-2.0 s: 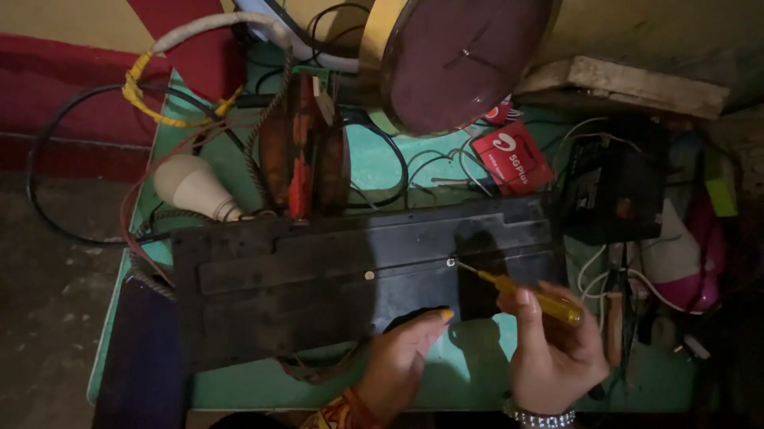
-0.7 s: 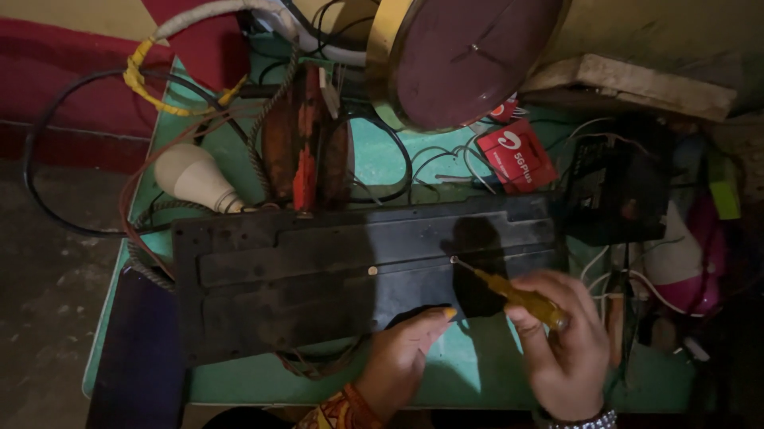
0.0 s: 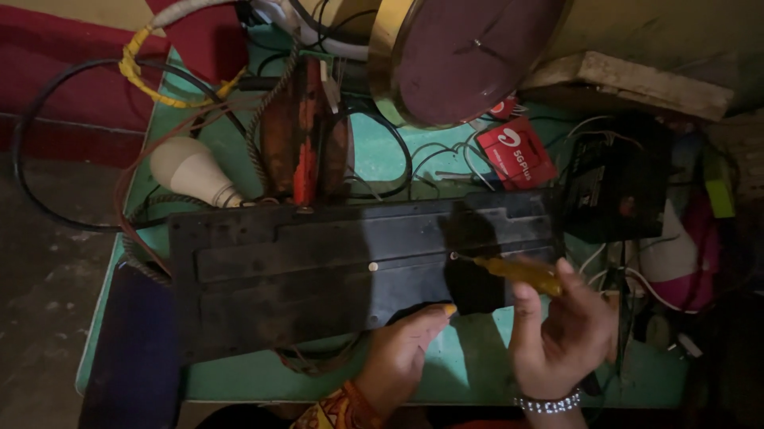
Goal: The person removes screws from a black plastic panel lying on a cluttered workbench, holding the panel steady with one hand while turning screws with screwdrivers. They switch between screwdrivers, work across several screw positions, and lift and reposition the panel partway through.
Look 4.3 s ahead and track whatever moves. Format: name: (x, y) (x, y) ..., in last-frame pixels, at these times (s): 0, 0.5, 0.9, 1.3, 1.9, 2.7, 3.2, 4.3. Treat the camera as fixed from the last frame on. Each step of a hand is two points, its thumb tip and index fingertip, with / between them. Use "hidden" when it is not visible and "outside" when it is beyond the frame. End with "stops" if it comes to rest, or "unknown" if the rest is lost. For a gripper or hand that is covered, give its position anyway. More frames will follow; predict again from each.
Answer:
black plastic panel: (368, 272) (372, 273) (369, 273) (365, 271) (368, 273) (367, 275) (371, 272) (388, 273)
small yellow screwdriver: (511, 271) (521, 283) (517, 273) (509, 266) (541, 284) (524, 281) (506, 267) (502, 298)
left hand: (429, 334)/(445, 318) (433, 337)/(451, 317) (427, 337)/(448, 314) (434, 333)/(446, 319) (432, 336)/(451, 315) (436, 323)/(452, 316) (441, 343)/(452, 325) (465, 321)/(473, 326)
right hand: (524, 287)/(570, 273) (539, 283)/(581, 286) (528, 276)/(577, 275) (519, 273)/(558, 253) (572, 292)/(601, 290) (543, 290)/(571, 275) (523, 271)/(526, 254) (530, 312)/(550, 302)

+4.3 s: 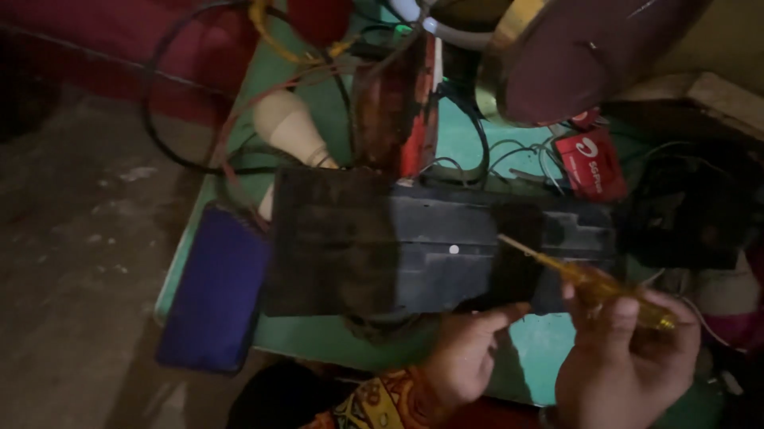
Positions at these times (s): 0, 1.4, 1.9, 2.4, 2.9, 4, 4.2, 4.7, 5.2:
small yellow screwdriver: (589, 280) (528, 259) (522, 286) (514, 291) (495, 327) (441, 397) (536, 316) (506, 303) (495, 299)
left hand: (517, 306)/(523, 312) (415, 276)/(426, 291) (415, 280)/(420, 279) (416, 279)/(427, 290) (410, 280)/(412, 284) (408, 286)/(407, 296) (400, 311)/(406, 337) (406, 284)/(415, 295) (407, 284)/(415, 290)
right hand: (623, 295)/(639, 290) (570, 274)/(555, 267) (548, 294)/(558, 287) (525, 299)/(544, 290) (476, 305)/(487, 283) (437, 363)/(437, 344) (545, 319)/(539, 298) (502, 309)/(507, 287) (482, 304)/(482, 273)

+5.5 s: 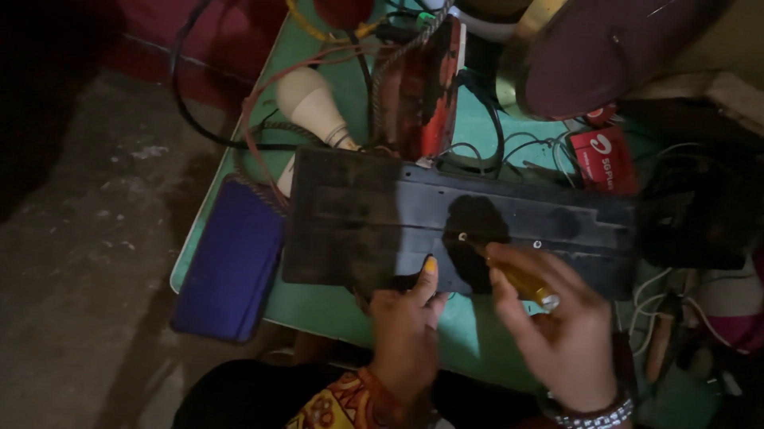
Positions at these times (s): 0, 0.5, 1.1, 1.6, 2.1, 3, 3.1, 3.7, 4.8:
black plastic panel: (461, 231) (451, 229) (440, 225) (438, 229) (440, 229) (442, 229) (441, 230) (443, 232) (435, 229)
small yellow screwdriver: (514, 275) (511, 252) (492, 259) (489, 260) (479, 275) (492, 272) (497, 275) (499, 271) (472, 252)
left hand: (429, 262)/(435, 271) (423, 265)/(412, 253) (421, 265)/(416, 274) (416, 268)/(409, 268) (421, 266)/(413, 284) (421, 269)/(412, 270) (420, 268)/(417, 267) (422, 267)/(421, 263) (420, 269)/(409, 263)
right hand: (498, 282)/(497, 243) (515, 260)/(513, 257) (492, 267)/(484, 259) (493, 265)/(481, 266) (468, 292)/(464, 285) (503, 292)/(493, 256) (503, 288)/(498, 272) (500, 281)/(498, 259) (519, 288)/(478, 248)

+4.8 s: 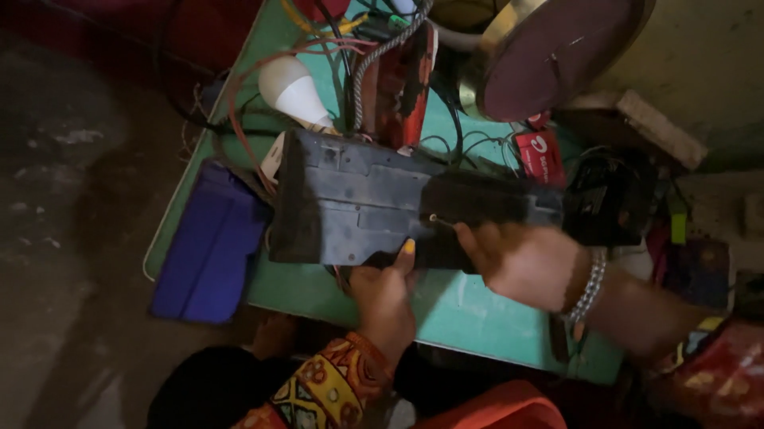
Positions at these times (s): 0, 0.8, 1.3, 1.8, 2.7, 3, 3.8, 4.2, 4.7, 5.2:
small yellow screwdriver: (457, 228) (475, 246) (476, 248) (477, 243) (477, 224) (468, 220) (459, 222) (468, 227) (487, 247) (485, 250)
left hand: (408, 246)/(397, 242) (411, 239)/(418, 258) (411, 235)/(424, 249) (412, 237)/(417, 264) (414, 242)/(404, 275) (414, 249)/(408, 276) (416, 246)/(401, 275) (405, 249)/(390, 275) (415, 244)/(419, 256) (417, 246)/(418, 259)
right hand: (496, 256)/(462, 224) (491, 254)/(481, 241) (491, 251)/(478, 242) (490, 248)/(478, 242) (483, 222)/(479, 231) (478, 217)/(476, 226) (472, 231)/(469, 230) (497, 245)/(471, 225) (499, 261)/(502, 245) (488, 259)/(491, 247)

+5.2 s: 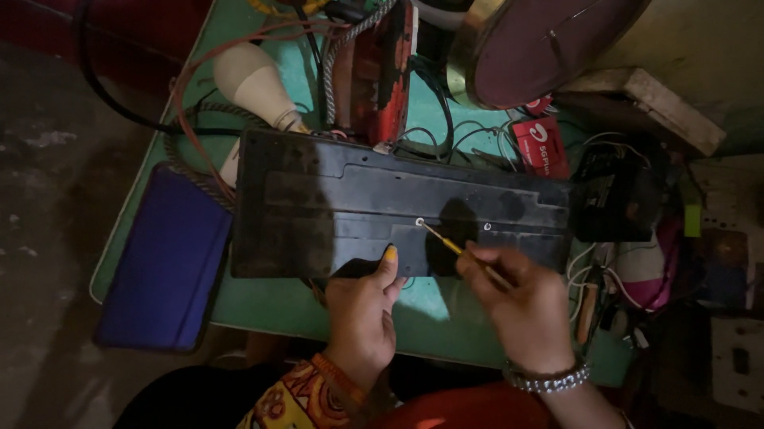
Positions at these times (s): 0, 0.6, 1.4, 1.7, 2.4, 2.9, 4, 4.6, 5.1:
small yellow screwdriver: (464, 255) (458, 253) (464, 223) (459, 245) (461, 242) (465, 246) (466, 252) (462, 234) (439, 222)
left hand: (389, 251)/(390, 266) (388, 251)/(376, 282) (392, 253)/(397, 265) (393, 250)/(396, 257) (392, 255)/(388, 272) (394, 257)/(397, 267) (395, 249)/(406, 262) (394, 245)/(406, 261) (388, 248)/(392, 261)
right hand: (467, 266)/(471, 251) (454, 260)/(460, 247) (501, 248)/(471, 224) (472, 269)/(467, 246) (456, 250)/(460, 239) (465, 259)/(462, 241) (476, 266)/(470, 251) (468, 248)/(459, 237) (455, 220)/(454, 226)

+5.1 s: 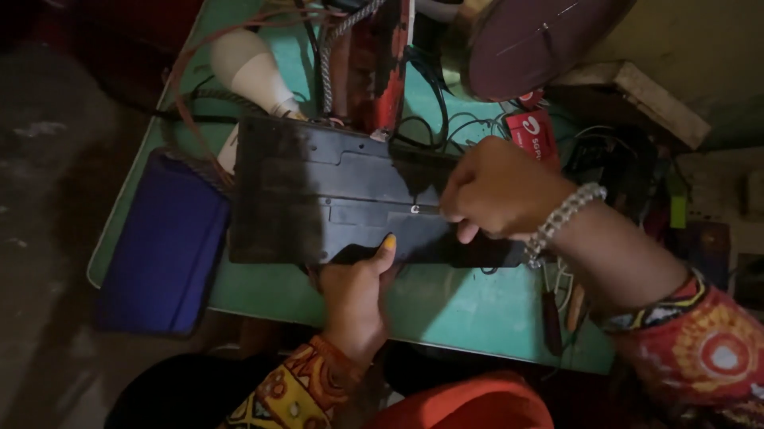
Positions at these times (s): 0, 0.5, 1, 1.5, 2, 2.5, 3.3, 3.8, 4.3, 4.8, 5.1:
small yellow screwdriver: (437, 211) (443, 207) (435, 215) (435, 210) (454, 231) (506, 298) (495, 298) stops
long screwdriver with dark red handle: (549, 303) (549, 303) (549, 303) (549, 303) (549, 303) (549, 303) (618, 307) (499, 273) (500, 275) (498, 268) (496, 260)
left hand: (385, 239)/(388, 252) (388, 244)/(378, 277) (389, 241)/(382, 261) (389, 243)/(368, 277) (388, 242)/(388, 249) (380, 244)/(387, 252) (371, 226)/(373, 243) (381, 229)/(391, 245) (383, 232)/(387, 238) (383, 234)/(389, 247) (380, 232)/(390, 247)
right hand: (452, 211)/(451, 217) (457, 196)/(459, 200) (445, 208)/(448, 217) (452, 212)/(451, 212) (482, 254)/(457, 227) (511, 314)/(515, 294) (621, 333)/(615, 330) (533, 287)/(536, 282) (530, 286)/(529, 278) (533, 280)/(538, 277) (519, 284)/(533, 265)

